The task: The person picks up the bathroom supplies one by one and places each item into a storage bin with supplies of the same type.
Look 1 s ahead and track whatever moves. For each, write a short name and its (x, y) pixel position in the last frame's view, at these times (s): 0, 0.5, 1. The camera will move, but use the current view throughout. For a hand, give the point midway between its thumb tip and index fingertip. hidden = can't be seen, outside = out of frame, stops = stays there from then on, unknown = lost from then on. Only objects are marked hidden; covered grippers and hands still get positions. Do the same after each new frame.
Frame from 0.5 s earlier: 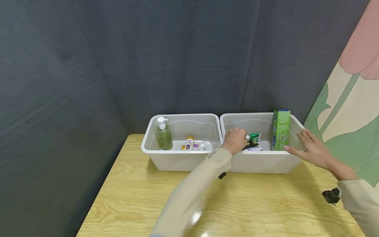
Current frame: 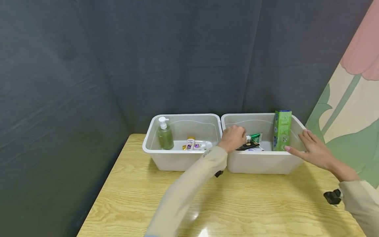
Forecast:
left hand: (246, 137) (247, 132) (240, 127)

